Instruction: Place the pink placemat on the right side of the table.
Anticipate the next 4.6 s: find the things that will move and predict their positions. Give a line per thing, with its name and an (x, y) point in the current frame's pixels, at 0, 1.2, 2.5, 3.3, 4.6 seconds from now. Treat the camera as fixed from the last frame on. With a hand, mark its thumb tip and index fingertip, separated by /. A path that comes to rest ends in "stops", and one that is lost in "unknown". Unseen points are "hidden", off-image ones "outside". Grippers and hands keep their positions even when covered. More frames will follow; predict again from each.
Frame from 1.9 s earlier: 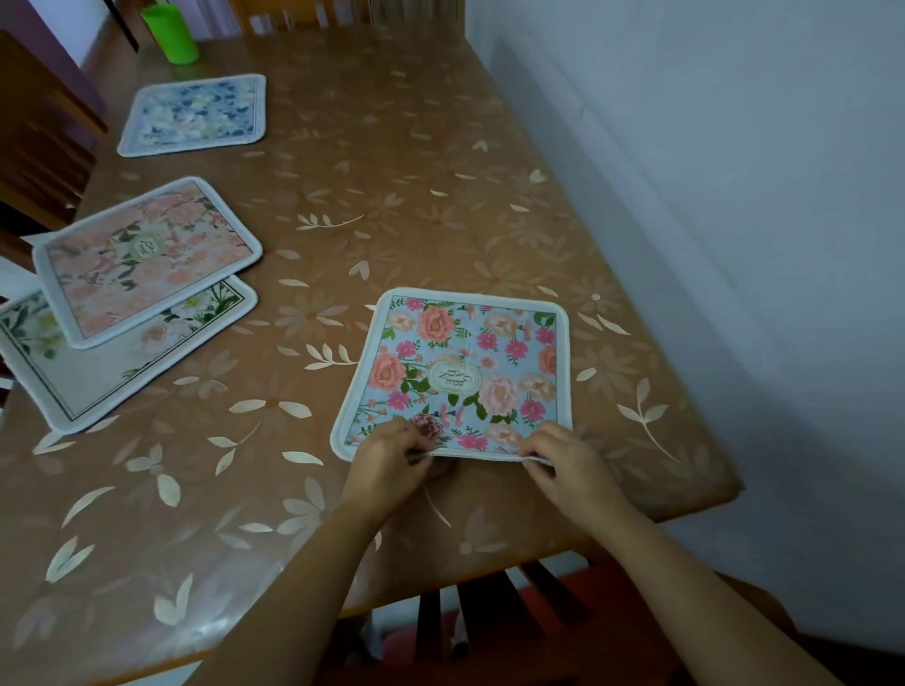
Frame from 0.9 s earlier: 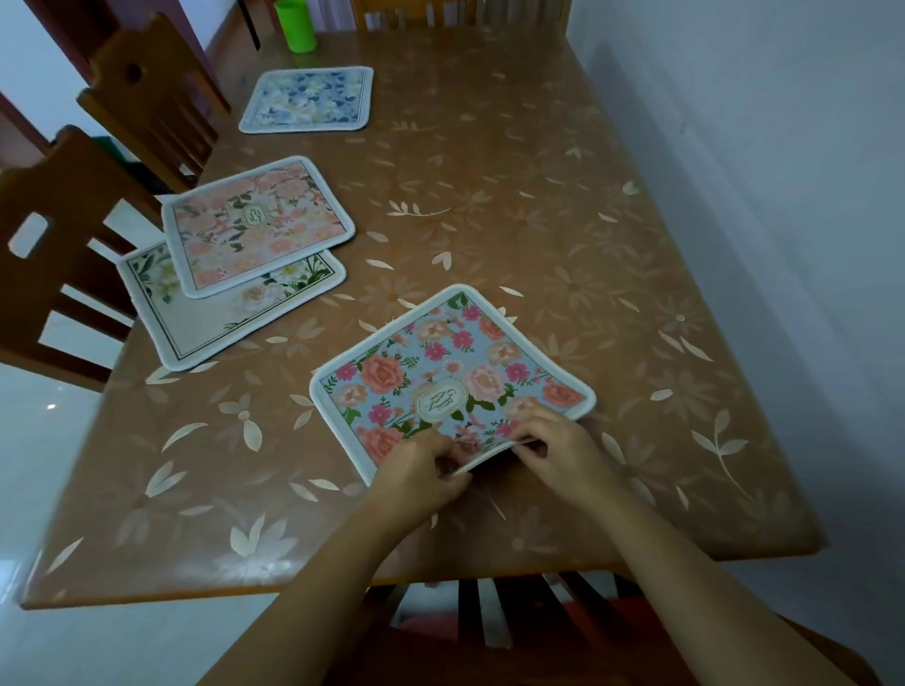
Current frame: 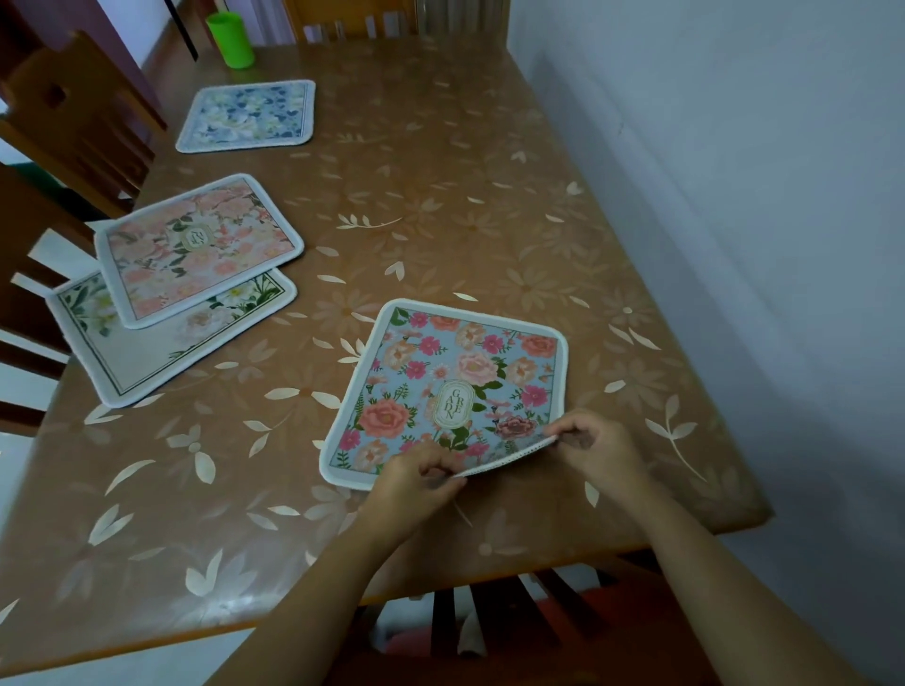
light blue placemat with pink roses: (452, 402) (465, 403) (472, 411) (471, 413) (468, 419)
left hand: (460, 478)/(464, 471) (425, 499)/(425, 493) (435, 517)/(439, 514) (423, 527)/(425, 515) (418, 534)/(419, 532)
right hand: (550, 447)/(545, 438) (539, 507)/(536, 500) (565, 506)/(560, 505) (573, 502)/(565, 500) (576, 511)/(567, 507)

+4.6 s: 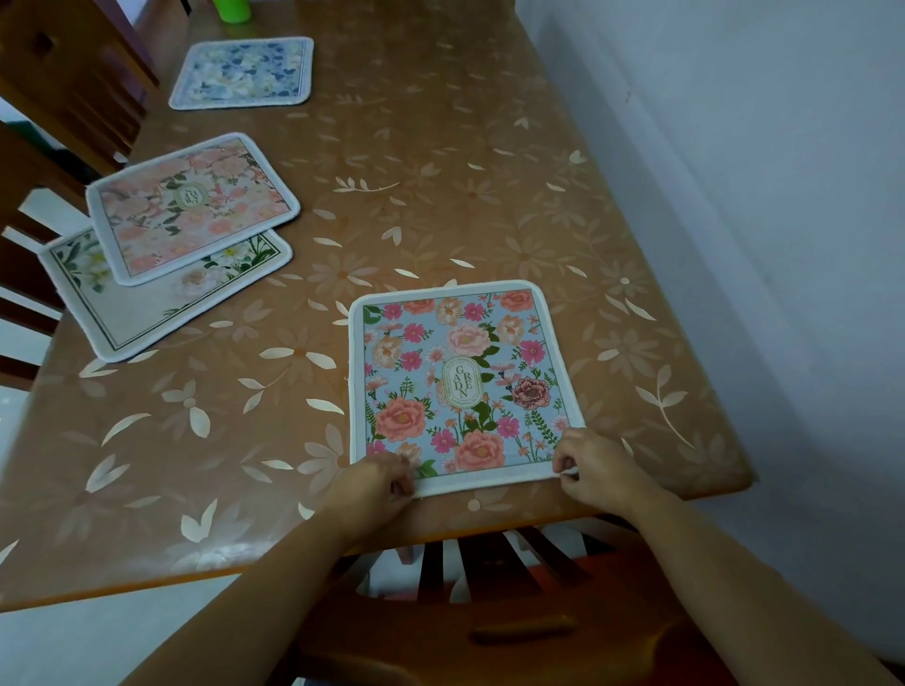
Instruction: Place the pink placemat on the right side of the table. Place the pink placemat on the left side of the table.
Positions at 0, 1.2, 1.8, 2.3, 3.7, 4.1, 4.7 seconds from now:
left hand: (408, 490)/(409, 488) (445, 359)/(432, 323) (436, 326)/(419, 291) (439, 386)/(421, 343) (132, 551)/(113, 494) outside outside
right hand: (563, 472)/(555, 468) (467, 360)/(470, 326) (476, 325)/(482, 289) (503, 395)/(504, 359) (191, 494)/(204, 448) outside outside

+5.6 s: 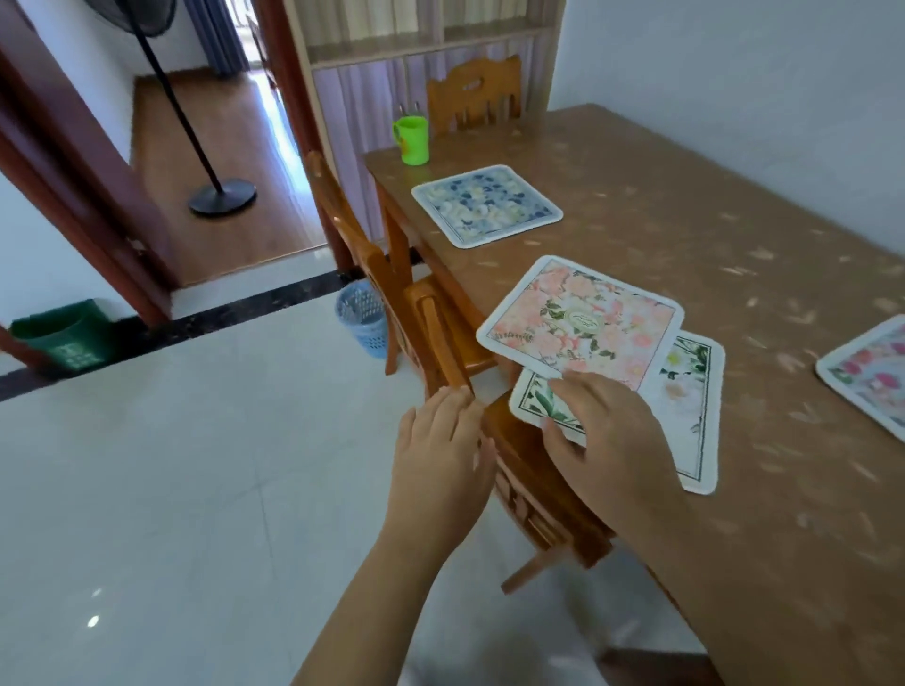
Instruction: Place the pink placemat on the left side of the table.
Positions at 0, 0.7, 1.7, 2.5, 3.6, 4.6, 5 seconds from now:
pink floral placemat: (581, 322) (581, 322) (581, 322) (582, 305) (395, 166) (353, 79) (332, 68)
left hand: (490, 433)/(482, 394) (518, 310)/(519, 290) (548, 354)/(553, 343) (551, 320)/(551, 320) (360, 115)/(363, 117) (327, 22)/(330, 21) (317, 14)/(318, 12)
right hand: (547, 421)/(560, 386) (568, 330)/(585, 310) (544, 387)/(568, 369) (571, 345)/(578, 338) (391, 139)/(391, 132) (346, 16)/(346, 16) (329, 17)/(329, 15)

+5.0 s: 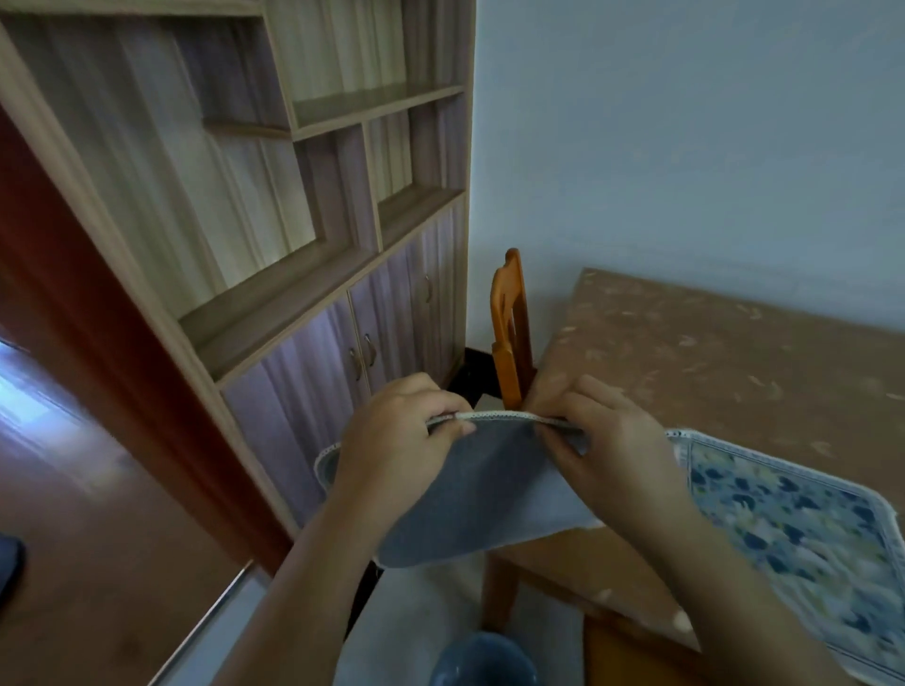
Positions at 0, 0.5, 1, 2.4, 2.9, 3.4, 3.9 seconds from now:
pink floral placemat: (481, 481) (345, 391) (373, 296) (591, 218) (689, 242) (683, 322) (665, 352)
left hand: (468, 414)/(476, 414) (302, 320)/(300, 324) (353, 214)/(351, 216) (610, 174)/(609, 169) (717, 202)/(720, 199) (655, 307)/(662, 304) (601, 332)/(605, 330)
right hand: (542, 425)/(539, 421) (359, 343)/(352, 335) (401, 235)/(397, 230) (617, 187)/(618, 186) (732, 224)/(734, 221) (660, 325)/(664, 324) (600, 346)/(603, 346)

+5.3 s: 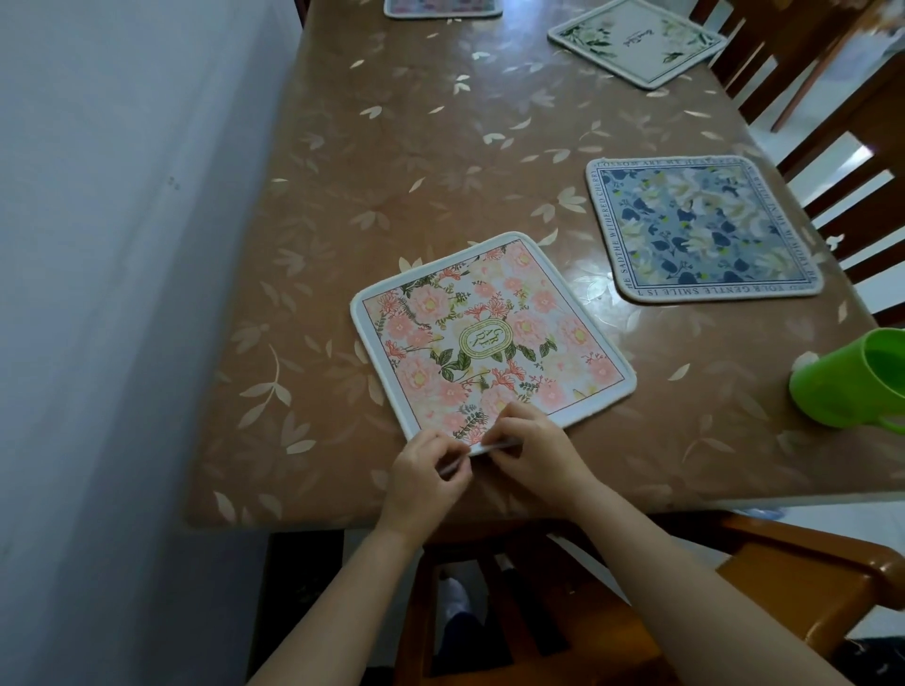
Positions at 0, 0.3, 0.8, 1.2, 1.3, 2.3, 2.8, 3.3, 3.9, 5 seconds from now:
pink floral placemat: (485, 339) (497, 339) (519, 339) (519, 341) (507, 339) (476, 346) (476, 346) (480, 353) stops
left hand: (466, 459)/(466, 453) (465, 463)/(466, 444) (530, 441)/(520, 440) (465, 436)/(470, 431) (457, 434)/(462, 428) (442, 460)/(435, 457) (444, 461)/(437, 460) (445, 476)/(439, 474) (430, 480)/(424, 476) (437, 478)/(426, 477)
right hand: (493, 447)/(488, 445) (533, 442)/(525, 440) (556, 445)/(557, 444) (566, 472)/(566, 472) (559, 465)/(557, 466) (586, 462)/(587, 448) (565, 463)/(566, 456) (580, 464)/(579, 458) stops

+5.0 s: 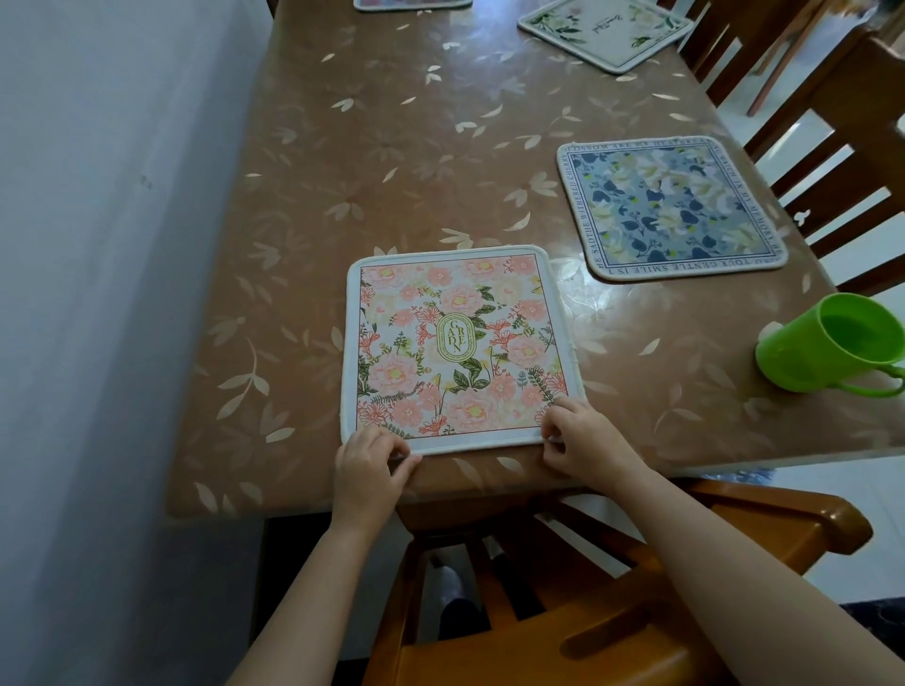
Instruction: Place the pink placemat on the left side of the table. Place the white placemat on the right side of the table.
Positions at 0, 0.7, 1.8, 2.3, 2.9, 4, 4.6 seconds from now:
left hand: (416, 459)/(404, 458) (440, 436)/(429, 391) (435, 279)/(410, 248) (458, 367)/(437, 325) (468, 438)/(446, 396) outside outside
right hand: (551, 441)/(551, 435) (522, 433)/(527, 386) (473, 286)/(491, 247) (479, 357)/(497, 311) (494, 430)/(505, 390) outside outside

